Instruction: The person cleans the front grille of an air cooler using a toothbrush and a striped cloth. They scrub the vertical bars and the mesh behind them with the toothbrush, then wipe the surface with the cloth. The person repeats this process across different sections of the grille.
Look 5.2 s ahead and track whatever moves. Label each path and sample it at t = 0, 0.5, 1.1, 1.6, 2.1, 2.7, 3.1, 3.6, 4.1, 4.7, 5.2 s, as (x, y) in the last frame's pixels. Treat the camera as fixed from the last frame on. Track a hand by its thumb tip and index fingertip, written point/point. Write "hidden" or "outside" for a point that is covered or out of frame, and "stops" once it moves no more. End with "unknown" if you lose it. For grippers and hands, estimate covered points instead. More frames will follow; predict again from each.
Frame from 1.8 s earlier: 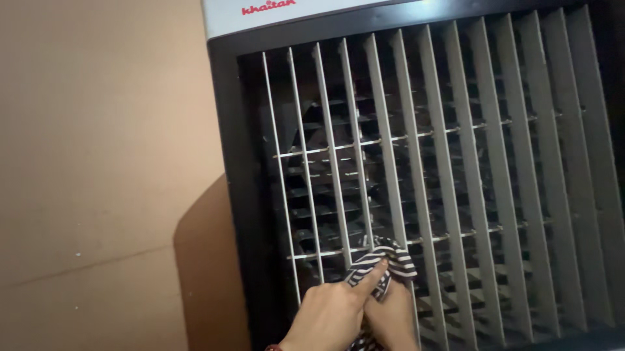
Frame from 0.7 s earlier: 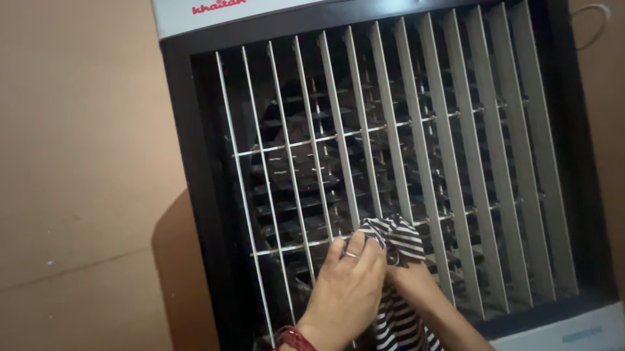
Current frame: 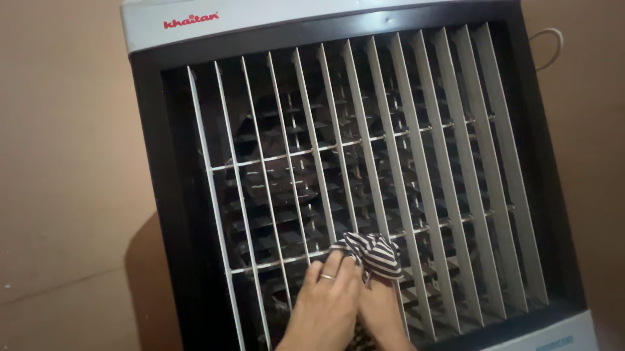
black and white striped cloth: (371, 256) (367, 265) (399, 256) (393, 259) (417, 288) (422, 344) outside (437, 291) (432, 326) (419, 306) (424, 307)
left hand: (349, 300)/(356, 263) (356, 312)/(360, 281) (379, 286)/(391, 256) (375, 297)/(384, 264) (401, 317)/(406, 295) (419, 297)/(410, 262) (412, 296)/(391, 255) (431, 301)/(436, 290) (430, 277)/(430, 253) (408, 278)/(419, 261) (399, 268)/(405, 262)
right hand: (353, 270)/(356, 264) (357, 283)/(359, 269) (395, 273)/(378, 271) (377, 285)/(373, 275) (424, 284)/(430, 283) (420, 249)/(391, 254) (412, 252)/(389, 266) (450, 292)/(451, 276) (435, 293)/(447, 244) (433, 266)/(436, 264) (444, 272)/(445, 257)

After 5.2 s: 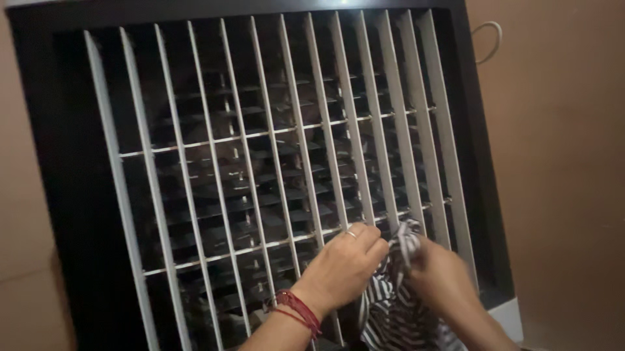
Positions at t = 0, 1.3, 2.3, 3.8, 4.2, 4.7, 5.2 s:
black and white striped cloth: (393, 297) (413, 326) (404, 314) outside outside outside outside
left hand: (370, 259)/(376, 253) (381, 245)/(395, 231) (388, 244)/(397, 232) outside/(360, 348) outside outside outside
right hand: (411, 262)/(411, 247) (384, 231)/(385, 238) (406, 266)/(402, 246) (366, 347)/(340, 299) outside outside outside

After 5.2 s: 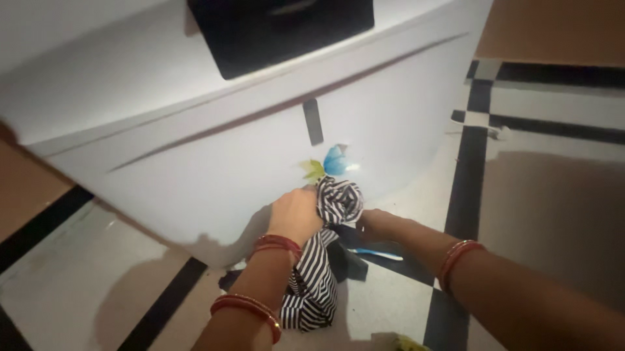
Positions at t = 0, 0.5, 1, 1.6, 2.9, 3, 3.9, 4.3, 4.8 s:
black and white striped cloth: (320, 249) (320, 268) (316, 269) (291, 269) (110, 51) hidden hidden hidden hidden
blue and white toothbrush: (376, 253) (354, 259) (351, 259) (338, 231) outside outside hidden hidden hidden
left hand: (313, 207)/(312, 200) (309, 239)/(306, 227) (305, 240)/(303, 230) (270, 235)/(269, 221) outside unknown
right hand: (358, 241)/(363, 235) (362, 266)/(362, 255) (355, 264)/(359, 255) (350, 235)/(349, 232) outside outside outside outside outside

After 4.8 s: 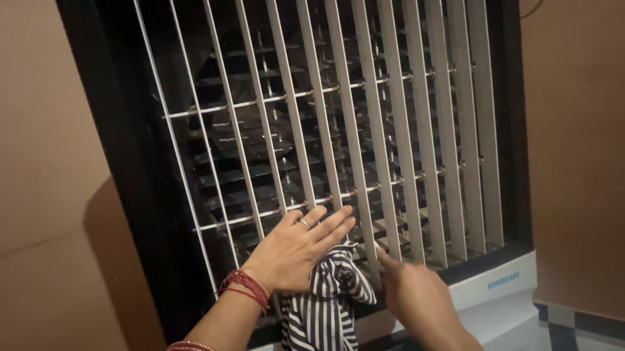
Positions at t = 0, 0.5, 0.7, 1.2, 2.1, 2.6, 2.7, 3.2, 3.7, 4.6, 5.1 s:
black and white striped cloth: (327, 297) (328, 288) (328, 288) (325, 293) (335, 308) (332, 300) (332, 298) (330, 294) (332, 298) stops
blue and white toothbrush: (381, 252) (380, 249) (379, 245) (379, 252) (379, 235) (377, 249) (380, 237) (376, 259) (373, 257) (420, 253) (401, 238)
left hand: (311, 262)/(350, 216) (315, 263)/(350, 217) (314, 262)/(351, 218) (317, 258)/(349, 219) (323, 259)/(346, 226) (322, 262)/(347, 231) (321, 261)/(346, 232) (324, 266)/(341, 240) (327, 266)/(341, 242) (322, 259)/(334, 239) (327, 262)/(336, 246)
right hand: (388, 276)/(379, 253) (386, 269)/(376, 250) (390, 270)/(378, 247) (397, 283)/(379, 249) (401, 273)/(383, 243) (392, 281)/(380, 250) (396, 268)/(382, 241) (394, 286)/(378, 256) (386, 289)/(375, 254) (441, 292)/(431, 256) (423, 276)/(406, 239)

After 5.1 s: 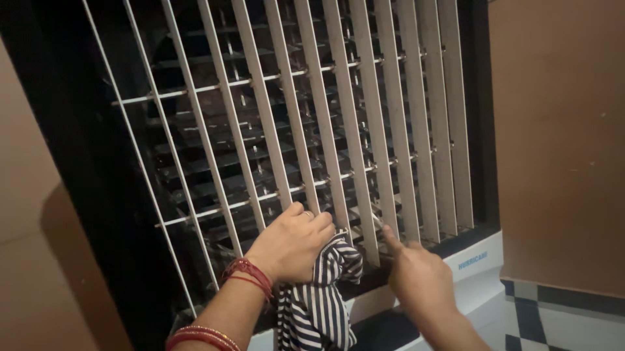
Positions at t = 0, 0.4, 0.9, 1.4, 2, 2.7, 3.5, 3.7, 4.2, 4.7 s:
blue and white toothbrush: (382, 227) (380, 234) (384, 229) (378, 232) (371, 232) (373, 232) (369, 234) (370, 239) (378, 227) (377, 221)
right hand: (405, 263)/(386, 228) (399, 267)/(383, 231) (394, 262)/(384, 227) (398, 267)/(381, 229) (391, 258)/(377, 233) (398, 261)/(378, 233) (387, 264)/(375, 236) (388, 261)/(375, 238) (387, 249)/(376, 225) (382, 257)/(376, 221)

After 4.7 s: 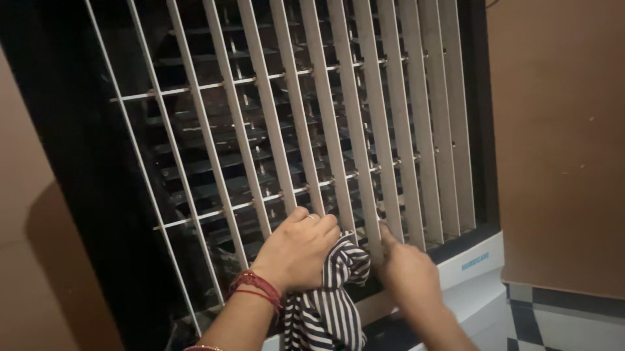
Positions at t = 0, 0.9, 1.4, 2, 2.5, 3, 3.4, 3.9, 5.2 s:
black and white striped cloth: (328, 292) (321, 300) (358, 304) (352, 300) (353, 292) (349, 294) (353, 295) stops
blue and white toothbrush: (381, 223) (382, 236) (426, 240) (389, 227) (385, 234) (385, 219) (386, 224) (393, 231) (440, 254)
left hand: (322, 260)/(325, 244) (316, 262)/(328, 231) (357, 258)/(368, 227) (349, 262)/(356, 235) (346, 262)/(356, 233) (350, 258)/(354, 235) (351, 262)/(354, 239) stops
right hand: (386, 261)/(380, 223) (408, 284)/(392, 240) (451, 268)/(440, 243) (406, 260)/(391, 228) (403, 271)/(389, 230) (398, 256)/(394, 223) (401, 259)/(392, 226) (403, 266)/(398, 228) (479, 294)/(453, 259)

